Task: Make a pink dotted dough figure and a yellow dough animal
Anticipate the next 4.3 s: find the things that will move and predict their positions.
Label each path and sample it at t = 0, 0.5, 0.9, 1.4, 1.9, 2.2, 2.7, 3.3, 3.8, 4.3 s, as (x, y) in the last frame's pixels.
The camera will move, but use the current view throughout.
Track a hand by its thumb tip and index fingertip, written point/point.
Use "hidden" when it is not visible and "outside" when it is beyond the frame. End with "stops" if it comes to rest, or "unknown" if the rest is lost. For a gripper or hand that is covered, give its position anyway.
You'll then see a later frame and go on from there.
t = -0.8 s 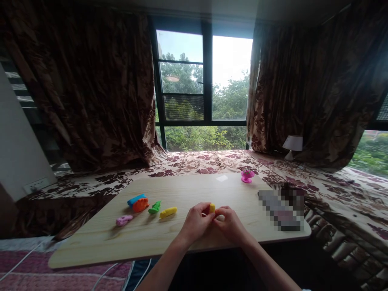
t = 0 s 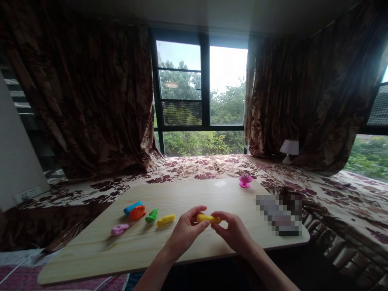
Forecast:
long yellow dough roll: (208, 218) (208, 216) (206, 219) (211, 227) (200, 232) (198, 232) (198, 237) (198, 246) (197, 236) (196, 228)
left hand: (209, 219)/(210, 209) (210, 216)/(213, 213) (209, 220)/(212, 212) (210, 229)/(213, 225) (186, 225)/(191, 216) (180, 220)/(183, 215) stops
right hand: (215, 224)/(210, 216) (209, 225)/(207, 230) (214, 220)/(208, 211) (221, 208)/(216, 206) (197, 215)/(200, 205) (195, 214)/(200, 203) (193, 230)/(197, 215) (191, 249)/(195, 225) (193, 236)/(192, 221) (190, 212)/(196, 202)

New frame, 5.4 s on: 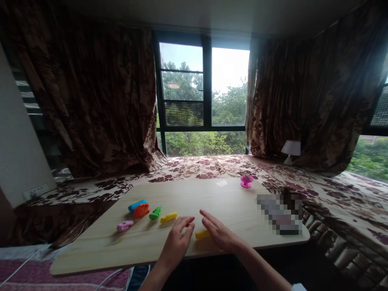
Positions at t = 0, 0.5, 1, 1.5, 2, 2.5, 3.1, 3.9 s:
long yellow dough roll: (203, 234) (208, 230) (204, 216) (200, 231) (201, 229) (204, 218) (212, 215) (209, 220)
left hand: (193, 223)/(196, 218) (203, 230)/(205, 228) (206, 222)/(209, 213) (204, 218)/(208, 213) (204, 219)/(208, 213) (201, 218)/(198, 211) (213, 217)/(215, 209) (211, 220)/(211, 210)
right hand: (204, 221)/(200, 212) (219, 226)/(214, 222) (217, 209)/(200, 204) (198, 216)/(191, 206) (200, 217)/(193, 204) (212, 223)/(208, 219) (212, 226)/(211, 228) (216, 216)/(211, 210)

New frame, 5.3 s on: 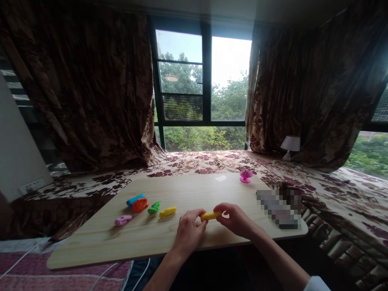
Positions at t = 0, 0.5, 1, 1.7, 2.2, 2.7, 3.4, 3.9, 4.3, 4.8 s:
long yellow dough roll: (210, 216) (204, 224) hidden hidden hidden hidden (205, 226) (211, 223) stops
left hand: (206, 221)/(207, 214) (199, 226)/(201, 213) (183, 226)/(188, 219) (183, 225)/(188, 219) (183, 226)/(189, 218) (182, 227)/(188, 219) (190, 221)/(192, 213) (202, 226)/(204, 218) (198, 239)/(200, 214) (192, 241)/(196, 221)
right hand: (219, 217)/(214, 212) (205, 210)/(202, 200) (200, 212)/(201, 205) (199, 204)/(201, 195) (197, 212)/(200, 201) (194, 245)/(195, 222) (205, 215)/(200, 205) (222, 228)/(216, 218) (225, 235)/(218, 216) (224, 236)/(217, 214)

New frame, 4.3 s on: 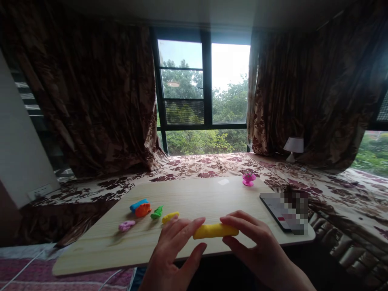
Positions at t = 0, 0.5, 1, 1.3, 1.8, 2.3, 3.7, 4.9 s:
long yellow dough roll: (215, 231) (213, 232) (209, 230) (207, 230) (208, 229) (209, 228) (209, 220) (208, 220)
left hand: (201, 244)/(203, 219) (195, 246)/(198, 227) (196, 247)/(194, 222) (193, 245)/(196, 225) (192, 246)/(195, 229) (198, 243)/(201, 219) (196, 237)/(196, 215) (193, 234)/(189, 216)
right hand: (228, 240)/(221, 221) (227, 242)/(220, 219) (223, 240)/(216, 217) (225, 241)/(219, 216) (226, 238)/(221, 219) (225, 237)/(215, 218) (220, 228)/(214, 212) (224, 230)/(220, 213)

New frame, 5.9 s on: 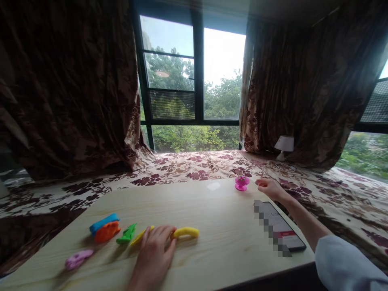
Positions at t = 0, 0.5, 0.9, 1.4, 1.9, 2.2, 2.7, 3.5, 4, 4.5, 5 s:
long yellow dough roll: (185, 232) (174, 216) (166, 206) (140, 237) hidden hidden hidden (204, 252) (205, 255) (198, 274) (198, 274)
short yellow dough piece: (141, 236) (141, 236) (141, 236) (141, 236) (141, 236) (141, 236) (141, 236) (141, 236) (141, 236) (145, 237) (174, 268)
right hand: (258, 184)/(257, 182) (193, 200)/(188, 196) (191, 236)/(181, 226) (196, 242)/(188, 230) (208, 251)/(201, 232) (219, 269)/(213, 242) (215, 279)/(213, 247) (213, 228)/(209, 222) (218, 234)/(210, 222) (217, 243)/(209, 231) (185, 282)/(170, 272)

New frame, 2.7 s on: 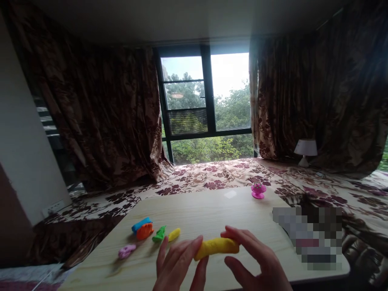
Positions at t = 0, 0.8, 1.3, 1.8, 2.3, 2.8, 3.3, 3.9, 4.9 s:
long yellow dough roll: (217, 247) (222, 228) (225, 234) (220, 240) stops
short yellow dough piece: (174, 235) (174, 235) (174, 235) (173, 237) (199, 259) (202, 270) (199, 253) (200, 263) (171, 245)
left hand: (202, 263)/(200, 241) (172, 248)/(168, 235) (158, 240)/(158, 231) (172, 237)/(174, 231) (199, 258)/(206, 247) (203, 265)/(211, 252) (196, 253)/(193, 237) (200, 258)/(201, 255) (179, 242)/(174, 230)
right hand: (231, 258)/(228, 230) (230, 229)/(226, 224) (236, 236)/(227, 224) (235, 242)/(227, 231) (209, 263)/(198, 253) (208, 265)/(198, 254) (205, 275)/(205, 250) (205, 272)/(199, 267) (232, 235)/(230, 228)

